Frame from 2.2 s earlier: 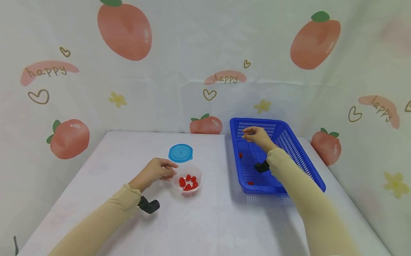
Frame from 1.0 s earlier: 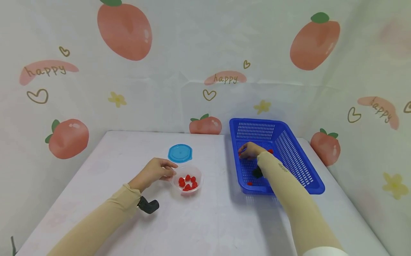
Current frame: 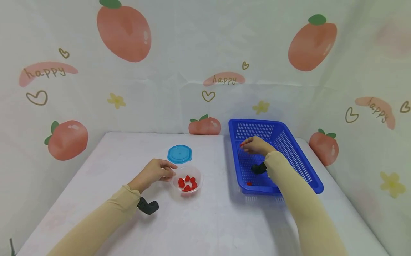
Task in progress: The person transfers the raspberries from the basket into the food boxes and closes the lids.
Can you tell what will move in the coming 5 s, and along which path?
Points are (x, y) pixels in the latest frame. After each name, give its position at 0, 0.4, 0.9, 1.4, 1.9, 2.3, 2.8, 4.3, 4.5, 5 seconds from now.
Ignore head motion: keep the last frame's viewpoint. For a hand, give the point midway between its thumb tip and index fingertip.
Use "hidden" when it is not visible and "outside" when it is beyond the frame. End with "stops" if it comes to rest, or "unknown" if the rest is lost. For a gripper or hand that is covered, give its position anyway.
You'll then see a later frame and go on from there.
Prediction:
red raspberry: (242, 146) (247, 131) (244, 132) (224, 149) (204, 172) (200, 176) (199, 177) (199, 177) (198, 177) (188, 182)
right hand: (240, 148) (244, 133) (241, 134) (220, 150) (200, 173) (195, 179) stops

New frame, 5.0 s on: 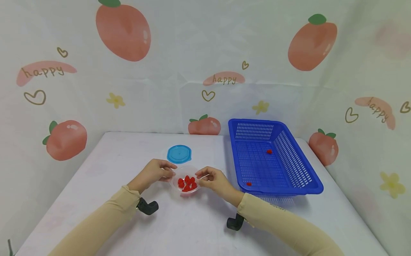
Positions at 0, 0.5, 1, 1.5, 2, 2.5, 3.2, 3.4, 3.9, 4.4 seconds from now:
right hand: (195, 180) (195, 180) (207, 167) (249, 122) (270, 110) (273, 125) (267, 144) (267, 147) (266, 155) (264, 153)

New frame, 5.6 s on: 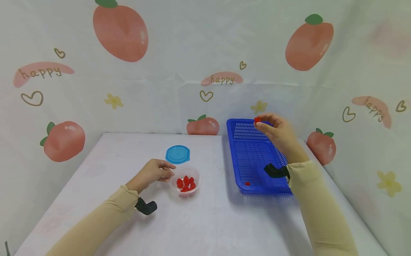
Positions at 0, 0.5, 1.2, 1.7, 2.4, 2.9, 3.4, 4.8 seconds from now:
red raspberry: (258, 122) (235, 131) (205, 157) (195, 174) (194, 180) stops
right hand: (257, 121) (234, 133) (202, 160) (192, 176) (191, 182) (190, 182) (191, 182) (191, 174)

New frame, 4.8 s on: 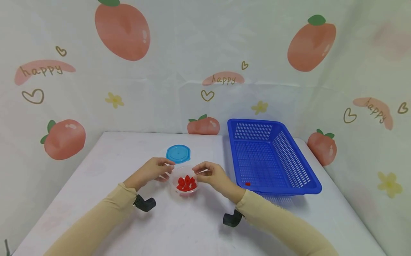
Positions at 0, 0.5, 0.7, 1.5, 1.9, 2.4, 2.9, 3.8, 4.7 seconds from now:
round blue plastic lid: (178, 154) (178, 154) (178, 154) (178, 154) (179, 154) (179, 154) (180, 154) (181, 147) (184, 144)
left hand: (171, 167) (165, 143) (161, 140) (159, 145) (162, 146) (163, 147) (163, 148) (166, 146) (170, 143)
right hand: (192, 174) (189, 131) (190, 132) (191, 144) (190, 144) (190, 145) (190, 146) (189, 145) (194, 143)

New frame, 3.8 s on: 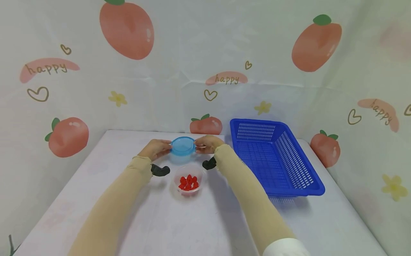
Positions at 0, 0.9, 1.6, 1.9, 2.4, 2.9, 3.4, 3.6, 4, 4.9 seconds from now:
round blue plastic lid: (183, 146) (187, 144) (189, 147) (189, 146) (188, 148) (188, 151) (189, 152) (188, 154) (189, 157) (189, 174)
left hand: (168, 145) (172, 142) (173, 145) (173, 146) (172, 150) (172, 153) (172, 151) (172, 152) (172, 154) (174, 169)
right hand: (192, 144) (196, 143) (199, 146) (199, 146) (200, 145) (199, 151) (201, 152) (201, 151) (202, 155) (201, 174)

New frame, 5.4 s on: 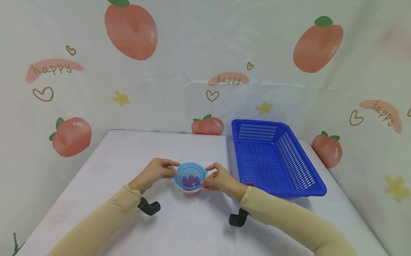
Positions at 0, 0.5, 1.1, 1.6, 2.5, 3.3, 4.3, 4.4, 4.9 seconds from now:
right hand: (202, 178) (201, 179) (201, 179) (201, 179) (201, 178) (201, 178) (201, 170) stops

